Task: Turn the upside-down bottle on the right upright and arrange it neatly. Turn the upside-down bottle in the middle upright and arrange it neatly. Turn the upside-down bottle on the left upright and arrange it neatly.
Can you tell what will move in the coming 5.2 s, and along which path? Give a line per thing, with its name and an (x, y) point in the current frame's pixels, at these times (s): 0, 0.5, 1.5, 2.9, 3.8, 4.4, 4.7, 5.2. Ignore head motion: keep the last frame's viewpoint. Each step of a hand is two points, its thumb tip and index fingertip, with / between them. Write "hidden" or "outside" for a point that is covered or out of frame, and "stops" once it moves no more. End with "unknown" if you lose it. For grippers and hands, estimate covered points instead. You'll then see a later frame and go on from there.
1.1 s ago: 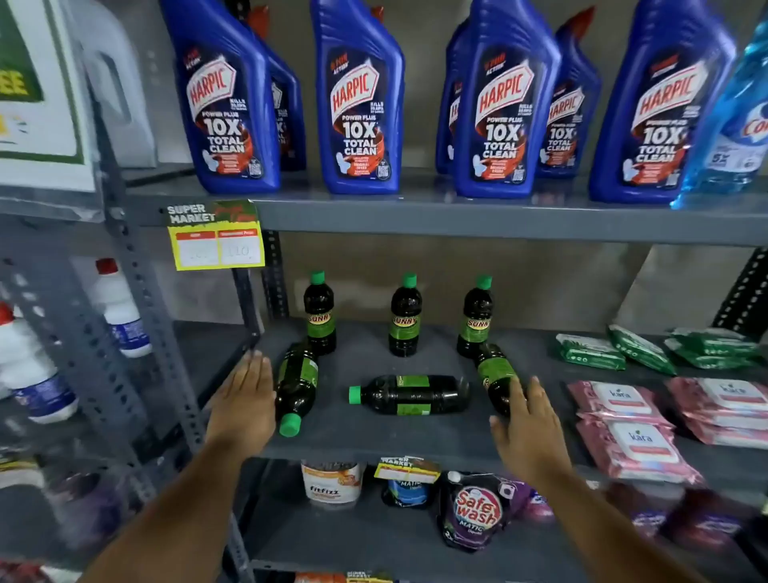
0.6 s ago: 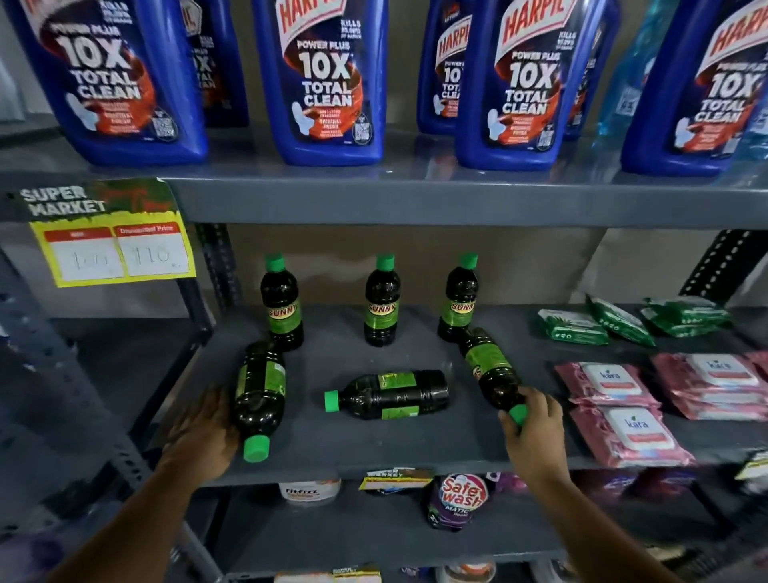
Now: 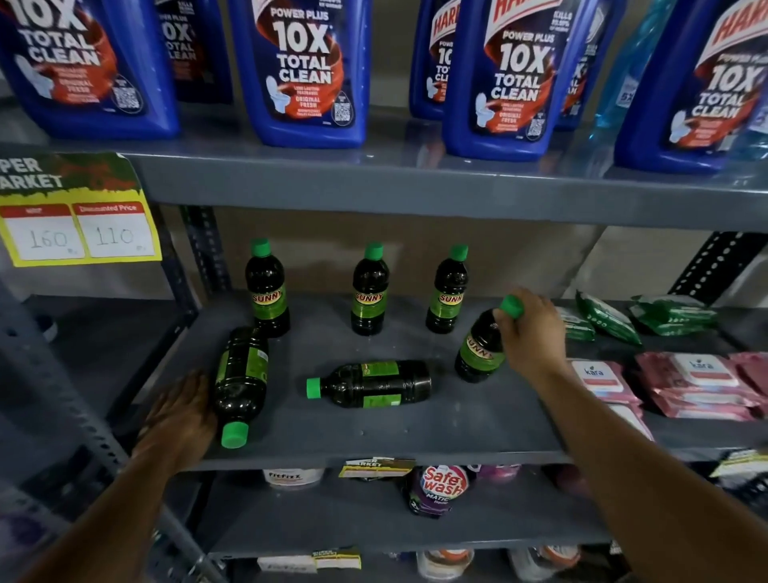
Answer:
dark Sunny bottle with green cap: (373, 385) (373, 385) (373, 385) (387, 334) (378, 336) (370, 335) stops
dark Sunny bottle with green cap: (241, 382) (241, 382) (241, 382) (241, 382) (241, 382) (241, 382) (241, 377) (265, 326)
right hand: (500, 314)/(510, 296) (470, 336)/(499, 307) (418, 385)/(443, 337) (359, 372)/(403, 333) (363, 379)/(392, 340) (287, 423)/(240, 398) (248, 415)/(214, 414) (254, 302)/(266, 288)

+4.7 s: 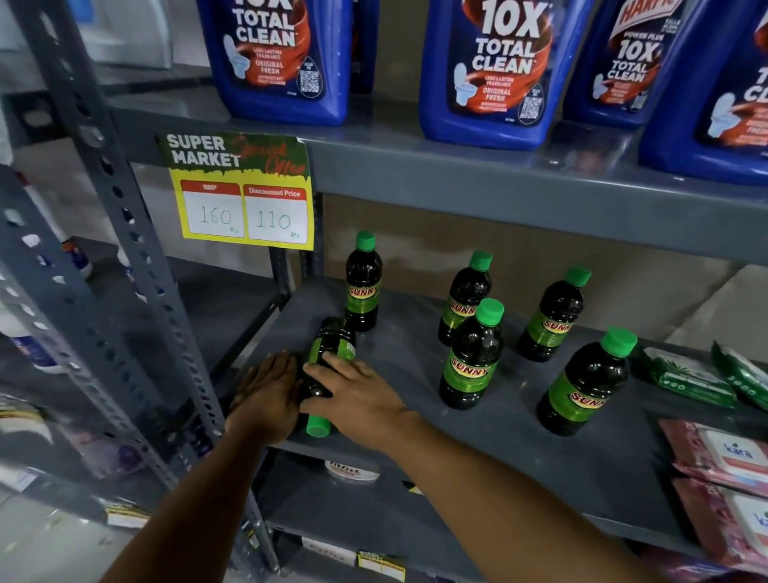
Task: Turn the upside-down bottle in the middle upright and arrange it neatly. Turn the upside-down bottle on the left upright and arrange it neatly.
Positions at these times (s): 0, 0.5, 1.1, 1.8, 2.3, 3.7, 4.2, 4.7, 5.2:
dark Sunny bottle with green cap: (583, 385) (583, 385) (583, 385) (583, 385) (583, 385) (583, 385) (589, 379) (579, 386) (584, 427)
dark Sunny bottle with green cap: (472, 357) (472, 357) (472, 357) (472, 357) (472, 357) (457, 400) stops
dark Sunny bottle with green cap: (328, 367) (356, 321) (347, 321) (346, 332) (330, 377) (324, 382) stops
left hand: (302, 383)/(295, 353) (300, 376)/(291, 350) (300, 377)/(291, 350) (302, 378)/(293, 351) (300, 381)/(295, 352) (297, 391)/(296, 352) (287, 401)/(288, 365) (288, 399)/(291, 365) (298, 391)/(299, 353)
right hand: (333, 408)/(302, 400) (356, 296)/(366, 284) (333, 329)/(360, 282) (339, 379)/(357, 333) (331, 421)/(343, 377) (426, 451)/(458, 410) (534, 402)/(610, 388) (535, 424)/(577, 404) (531, 462)/(580, 439)

